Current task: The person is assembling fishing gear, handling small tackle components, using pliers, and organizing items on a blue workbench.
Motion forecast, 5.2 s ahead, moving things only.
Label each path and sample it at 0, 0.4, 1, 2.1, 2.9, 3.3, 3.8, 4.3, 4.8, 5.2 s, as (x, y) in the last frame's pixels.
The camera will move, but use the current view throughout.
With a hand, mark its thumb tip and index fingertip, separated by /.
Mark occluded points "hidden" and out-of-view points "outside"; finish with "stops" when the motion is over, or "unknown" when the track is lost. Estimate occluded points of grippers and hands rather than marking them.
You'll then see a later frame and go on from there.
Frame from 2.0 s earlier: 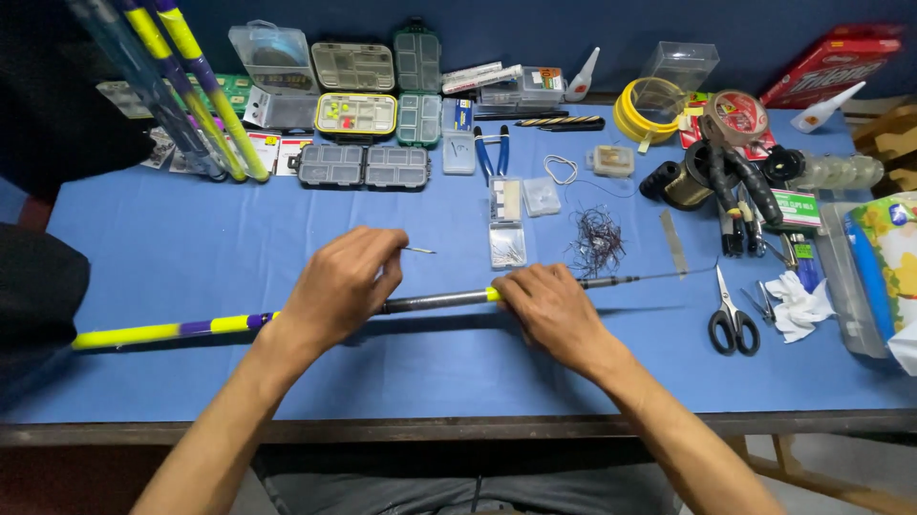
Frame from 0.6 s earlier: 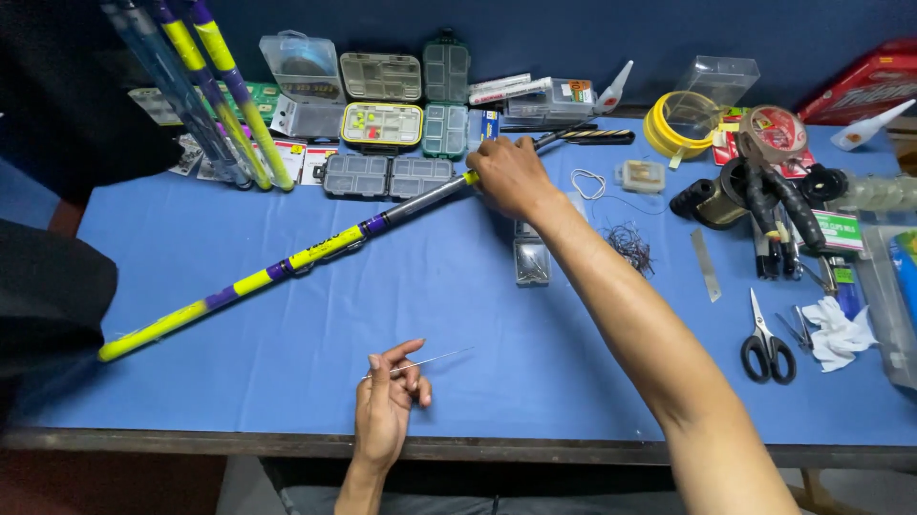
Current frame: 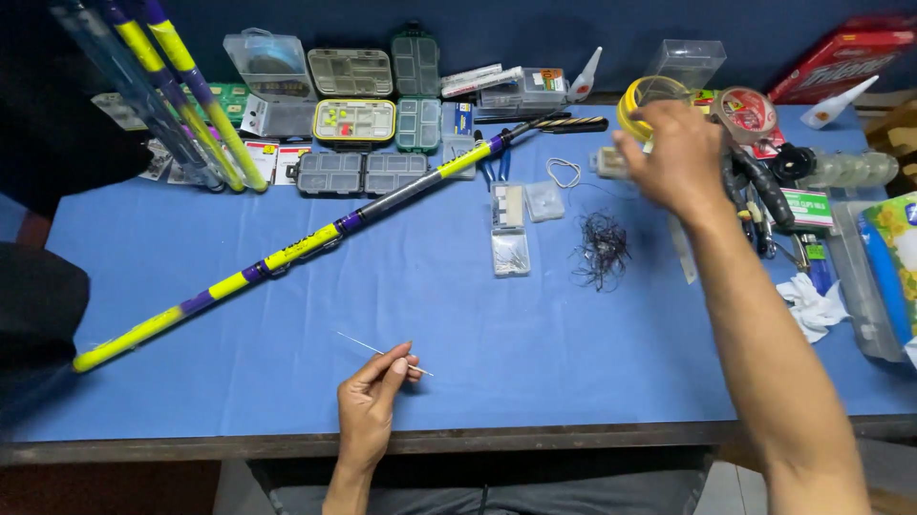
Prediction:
thin metal wire: (385, 355) (403, 326) (429, 293) (449, 201) (417, 211) (440, 220) (421, 212) stops
black-handled combination pliers: (752, 179) (742, 157) (594, 276) (522, 310) stops
small clear case with brass parts: (610, 163) (610, 163) (610, 163) (606, 155) (483, 234) (461, 248) (436, 243) stops
left hand: (402, 363)/(410, 345) (418, 346)/(431, 334) (437, 299)/(446, 290) (446, 220)/(464, 211) (418, 224)/(438, 227) (452, 231)/(468, 236) (421, 229)/(438, 239) (423, 234)/(425, 236) (413, 223)/(421, 232) (431, 230)/(426, 230)
right hand: (616, 136)/(631, 120) (712, 167)/(751, 150) (589, 300)/(602, 264) (619, 182)/(609, 139) (473, 244)/(486, 211) (476, 237)/(466, 219) (488, 236)/(483, 228) (475, 273)/(469, 274) (611, 210)/(616, 197) (521, 250)/(521, 234)

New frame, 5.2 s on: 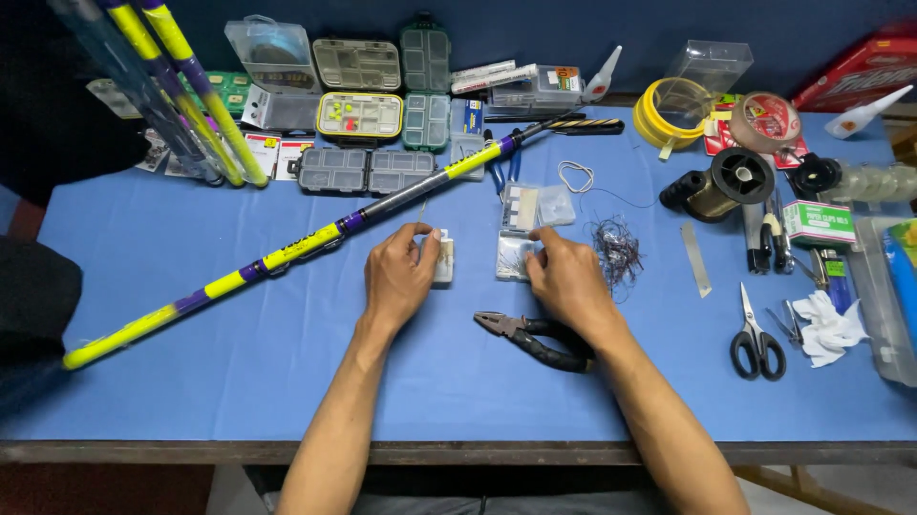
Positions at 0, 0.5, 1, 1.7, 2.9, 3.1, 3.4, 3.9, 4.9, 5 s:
thin metal wire: (423, 215) (428, 214) (430, 213) (437, 213) (480, 215) (495, 201) (503, 207) (498, 221) (511, 234) (511, 234)
open clear hinged box of small metal tackle: (517, 233) (516, 212) (520, 212) stops
left hand: (437, 235)/(432, 235) (423, 225)/(438, 236) (427, 228)/(438, 238) (432, 226)/(446, 238) (478, 225)/(488, 238) (492, 209)/(505, 219) (500, 212)/(516, 221) (494, 231)/(506, 223) (510, 245)/(511, 237) (509, 245)/(510, 239)
right hand: (529, 258)/(529, 240) (530, 237)/(532, 222) (519, 242)/(514, 222) (530, 246)/(522, 225) (529, 225)/(523, 219) (532, 221)/(525, 218) (538, 221)/(531, 216) (545, 222)/(536, 219) (539, 231)/(537, 227) (537, 232)/(535, 227)

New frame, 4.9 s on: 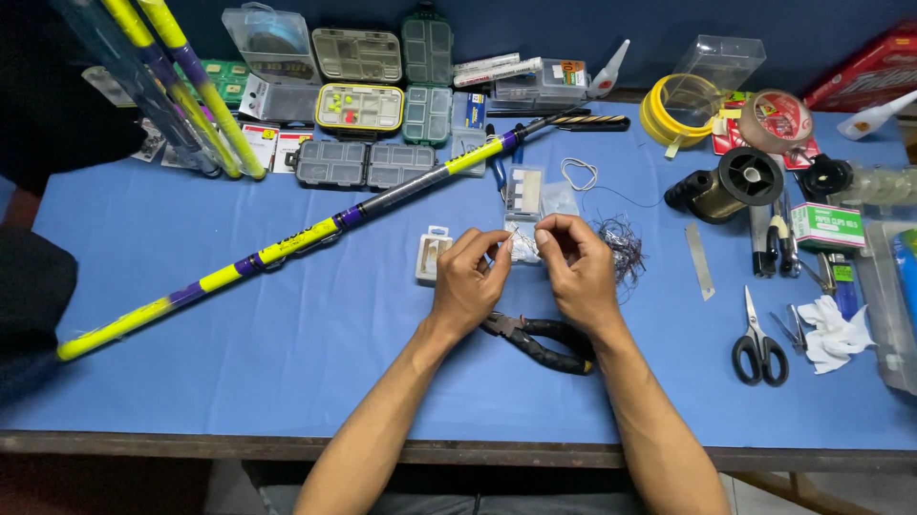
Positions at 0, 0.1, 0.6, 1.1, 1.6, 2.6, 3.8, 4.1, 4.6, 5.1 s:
thin metal wire: (510, 233) (510, 234) (519, 242) (524, 243) (513, 230) (511, 230) (519, 245) stops
left hand: (509, 244)/(510, 237) (507, 245)/(509, 238) (518, 251)/(519, 244) (516, 257)/(525, 241) (508, 243)/(511, 228) (504, 244)/(508, 226) (516, 254)/(529, 243) stops
right hand: (539, 231)/(536, 227) (536, 232)/(535, 227) (536, 242)/(538, 230) (534, 246)/(537, 240) (549, 236)/(556, 232) (542, 236)/(542, 232) (526, 242)/(520, 235) (527, 240)/(519, 239) stops

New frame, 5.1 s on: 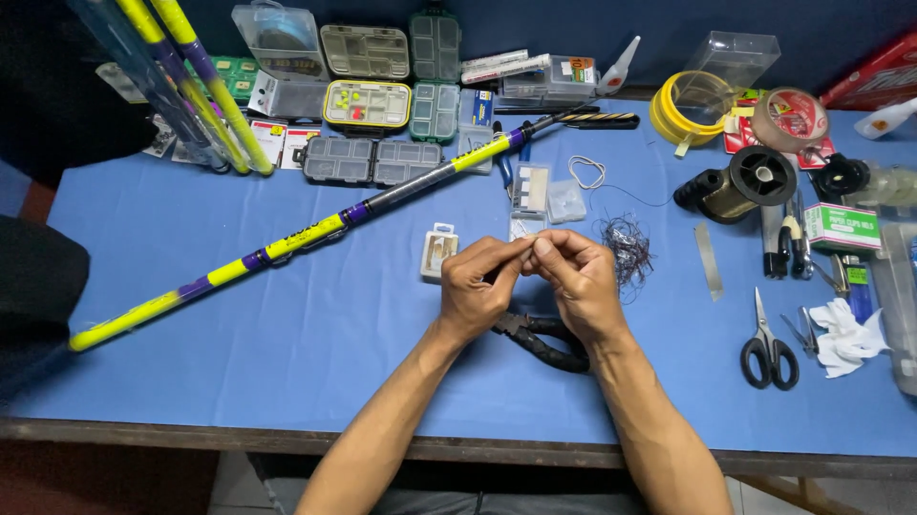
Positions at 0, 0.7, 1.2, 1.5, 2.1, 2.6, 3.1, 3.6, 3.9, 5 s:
thin metal wire: (530, 248) (480, 205) (497, 229) (505, 249) (503, 247) (506, 248) (515, 244) (499, 238) (501, 240) (510, 247)
black-handled combination pliers: (542, 336) (532, 331) (571, 293) (598, 287) (581, 284) (582, 284) (591, 279) (575, 289) stops
left hand: (527, 249)/(536, 240) (479, 225)/(481, 206) (498, 244)/(499, 229) (511, 265)/(510, 253) (511, 263)/(510, 252) (512, 263)/(513, 252) (519, 258)/(521, 248) (510, 251)/(514, 250) stops
right hand: (538, 240)/(531, 240) (519, 356)/(530, 301) (558, 308)/(572, 285) (582, 299)/(624, 322) (568, 298)/(610, 326) (568, 298)/(612, 327) (609, 276)/(645, 310) (561, 309)/(597, 335) stops

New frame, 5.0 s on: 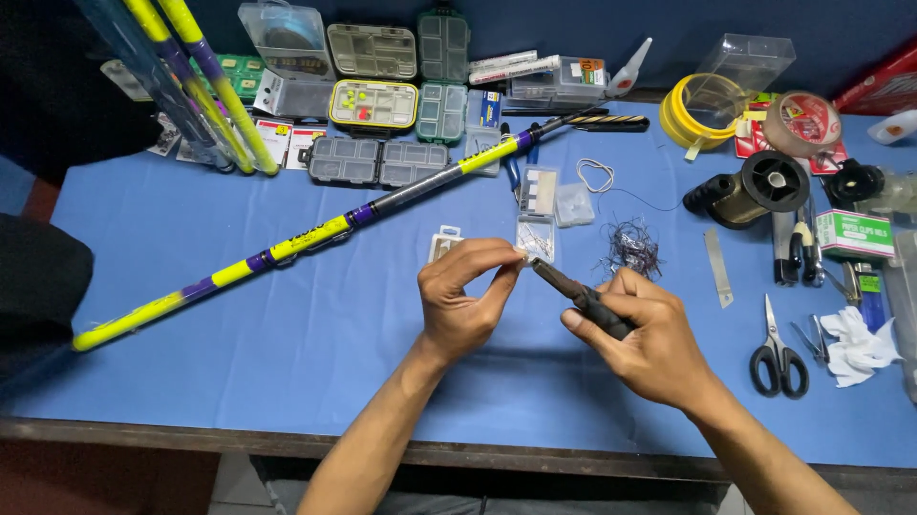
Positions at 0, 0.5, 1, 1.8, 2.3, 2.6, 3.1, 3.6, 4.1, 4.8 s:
thin metal wire: (521, 256) (526, 257) (534, 265) (561, 314) (525, 343) stops
black-handled combination pliers: (587, 300) (581, 303) (579, 303) (614, 328) (586, 351) (565, 371) (550, 386) (558, 395) (565, 381) (564, 260)
small clear case with brass parts: (444, 249) (444, 249) (444, 249) (444, 249) (456, 275) (470, 295) (488, 371) (488, 389) hidden hidden
left hand: (517, 256)/(524, 255) (522, 261)/(530, 261) (529, 266)/(534, 264) (550, 323)/(547, 300) (472, 278)/(442, 249) (493, 296)/(468, 271) (504, 330)/(524, 324) (501, 340)/(511, 337) (528, 321)/(518, 318) (506, 219)/(489, 199)
right hand: (570, 316)/(606, 344) (563, 320)/(605, 350) (582, 304)/(581, 303) (624, 324)/(616, 367) (584, 349)/(585, 376) (557, 368)/(558, 387) (546, 385)/(556, 412) (555, 396)/(558, 415) (539, 373)/(564, 412) (542, 270)/(581, 283)

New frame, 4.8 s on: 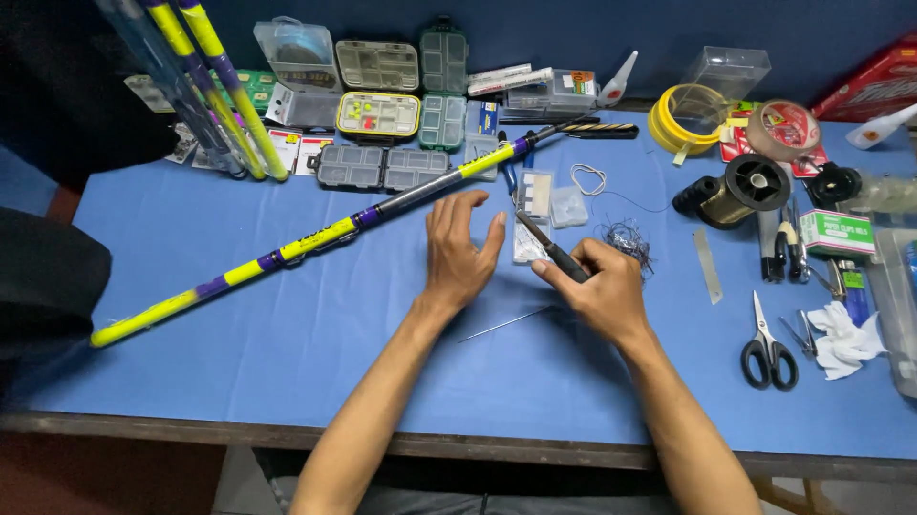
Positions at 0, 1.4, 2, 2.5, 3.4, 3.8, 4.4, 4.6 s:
black-handled combination pliers: (559, 256) (552, 265) (556, 263) (558, 259) (553, 261) (551, 269) (585, 247) (618, 229)
left hand: (503, 217)/(487, 198) (519, 232)/(519, 220) (509, 229)/(509, 226) (505, 228)/(505, 225) (501, 230)/(503, 226) (502, 241)/(503, 234) (494, 242)/(493, 240) (490, 244)/(490, 243)
right hand: (538, 266)/(576, 278) (536, 277)/(562, 311) (540, 272)/(574, 294) (548, 262)/(576, 285) (545, 266)/(575, 287) (545, 274)/(574, 294) (574, 254)/(598, 273) (600, 239)/(625, 253)

